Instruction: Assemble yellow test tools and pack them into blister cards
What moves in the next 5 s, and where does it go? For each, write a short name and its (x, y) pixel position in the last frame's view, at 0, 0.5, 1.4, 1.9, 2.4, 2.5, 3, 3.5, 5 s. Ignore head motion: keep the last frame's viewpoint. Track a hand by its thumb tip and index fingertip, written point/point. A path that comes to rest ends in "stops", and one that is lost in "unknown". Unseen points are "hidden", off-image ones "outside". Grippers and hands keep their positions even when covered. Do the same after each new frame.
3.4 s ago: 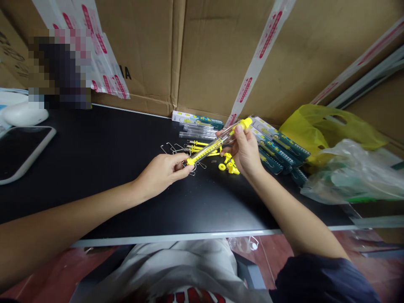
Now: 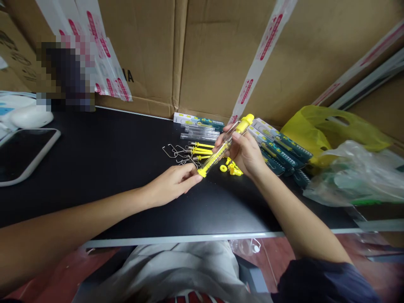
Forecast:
yellow and clear spring scale: (225, 146) (223, 146) (227, 142) (222, 145) (233, 140) (227, 142) (221, 145) (206, 153) (176, 148)
white and teal product box: (284, 140) (284, 140) (284, 140) (284, 140) (284, 140) (284, 140) (284, 140) (284, 140) (231, 149)
left hand: (201, 176)/(194, 183) (203, 173)/(198, 185) (206, 179)/(195, 190) (205, 172)/(197, 182) (205, 176)/(194, 188) (204, 174)/(193, 186) (197, 169)/(192, 177) (196, 166)/(193, 154) (184, 152)/(180, 150)
right hand: (232, 132)/(226, 130) (232, 133)/(226, 132) (237, 126)/(230, 124) (231, 132)/(229, 132) (245, 121)/(237, 118) (240, 124)/(231, 122) (233, 129)/(228, 128) (205, 153)/(205, 151) (220, 153)/(219, 140)

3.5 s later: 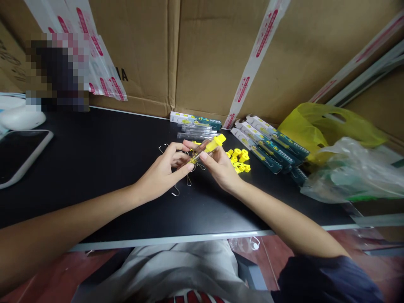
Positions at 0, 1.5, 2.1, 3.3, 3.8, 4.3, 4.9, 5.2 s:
yellow and clear spring scale: (202, 152) (171, 148) (172, 149) (179, 161) (177, 166) (183, 174) (187, 164) (188, 168)
white and teal product box: (280, 137) (227, 147) (224, 146) (239, 164) (250, 151) (236, 159) (244, 162) (244, 162)
left hand: (193, 165)/(189, 154) (180, 152)/(176, 149) (187, 156)/(185, 144) (194, 167)/(193, 155) (191, 172)/(182, 171) (186, 180)/(192, 156) (182, 166)/(188, 153) (183, 169)/(188, 153)
right hand: (201, 152)/(201, 149) (217, 152)/(216, 138) (218, 155)/(218, 140) (209, 163)/(208, 150) (209, 165)/(201, 158) (199, 174)/(186, 169) (209, 163)/(199, 155) (207, 167)/(192, 159)

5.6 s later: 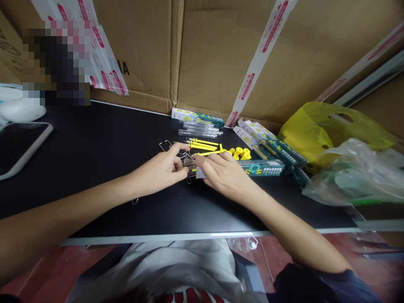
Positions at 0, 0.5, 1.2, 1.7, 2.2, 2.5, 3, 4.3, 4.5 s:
yellow and clear spring scale: (191, 171) (188, 174) (208, 148) (194, 163) hidden hidden hidden hidden hidden
white and teal product box: (243, 168) (242, 167) (264, 155) (243, 165) (236, 173) (238, 169) (240, 168) (234, 174) (229, 176)
left hand: (188, 170)/(191, 153) (185, 170)/(192, 153) (182, 144)/(178, 144) (194, 163)/(188, 162) (195, 167)/(189, 166) (195, 161)/(192, 156) (194, 160)/(189, 154) (193, 168)/(190, 173) (190, 170)/(190, 175)
right hand: (202, 171)/(197, 164) (198, 173)/(192, 167) (221, 154)/(216, 142) (202, 169)/(201, 160) (196, 174)/(195, 163) (202, 168)/(203, 156) (206, 164)/(206, 154) (197, 175)/(197, 163) (194, 179)/(194, 167)

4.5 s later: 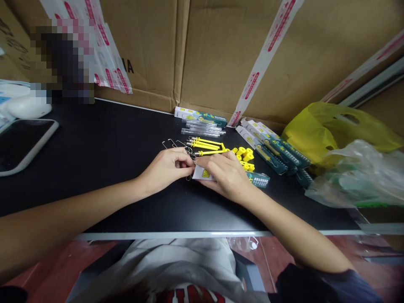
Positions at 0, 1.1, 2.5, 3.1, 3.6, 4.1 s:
white and teal product box: (232, 176) (230, 166) (212, 180) stops
left hand: (193, 169)/(192, 174) (200, 165)/(196, 155) (186, 140)/(182, 143) (183, 135)/(186, 129) (183, 138)/(187, 129) (186, 141)/(191, 133)
right hand: (197, 178)/(197, 166) (199, 147)/(203, 135) (193, 152)/(189, 137) (189, 154)/(192, 141) stops

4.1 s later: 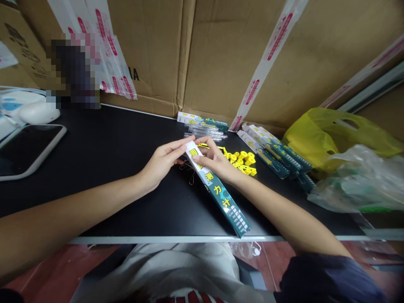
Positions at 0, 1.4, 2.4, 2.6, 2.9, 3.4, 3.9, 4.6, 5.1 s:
white and teal product box: (215, 185) (196, 136) (223, 112) (227, 114) (219, 120) (204, 123) (200, 124) stops
left hand: (189, 146)/(194, 138) (159, 123)/(159, 120) (181, 120)/(185, 119) (208, 134)/(207, 126) (211, 138)/(204, 129) (207, 140)/(203, 131) (173, 118)/(173, 110) (176, 125)/(177, 116) (175, 125)/(178, 118)
right hand: (192, 158)/(196, 146) (238, 135)/(238, 139) (257, 124)/(260, 132) (258, 124)/(263, 133) (247, 122)/(254, 129) (227, 124)/(234, 126) (227, 129)/(227, 128) (227, 129)/(227, 126) (228, 134)/(228, 129)

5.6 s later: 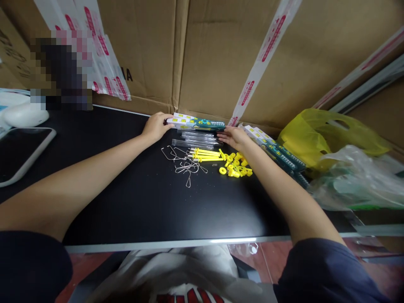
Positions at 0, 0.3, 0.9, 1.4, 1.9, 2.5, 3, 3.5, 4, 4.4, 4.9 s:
yellow plastic rod: (210, 160) (210, 160) (210, 160) (210, 160) (210, 160) (207, 157) (201, 162) (203, 167) (196, 164) stops
round yellow cap: (223, 171) (223, 171) (223, 171) (223, 171) (223, 171) (223, 171) (223, 171) (223, 171) (223, 171) (222, 171) (214, 168)
left hand: (173, 126)/(176, 118) (174, 126)/(177, 118) (174, 126)/(178, 120) (193, 150)/(194, 151) (195, 168)/(194, 168) (195, 166)/(199, 161) (195, 164)/(200, 158) (195, 167)/(200, 163) (192, 166)/(194, 163) (193, 167)/(194, 165) (193, 169)/(194, 168)
right hand: (224, 132)/(221, 127) (224, 134)/(220, 127) (224, 134)/(224, 131) (225, 151)/(223, 149) (210, 158)/(212, 158) (211, 154)/(212, 153) (208, 163)/(207, 159) (211, 166)/(210, 164) (231, 161)/(229, 162) (225, 172)/(223, 168) (215, 173)/(213, 166)

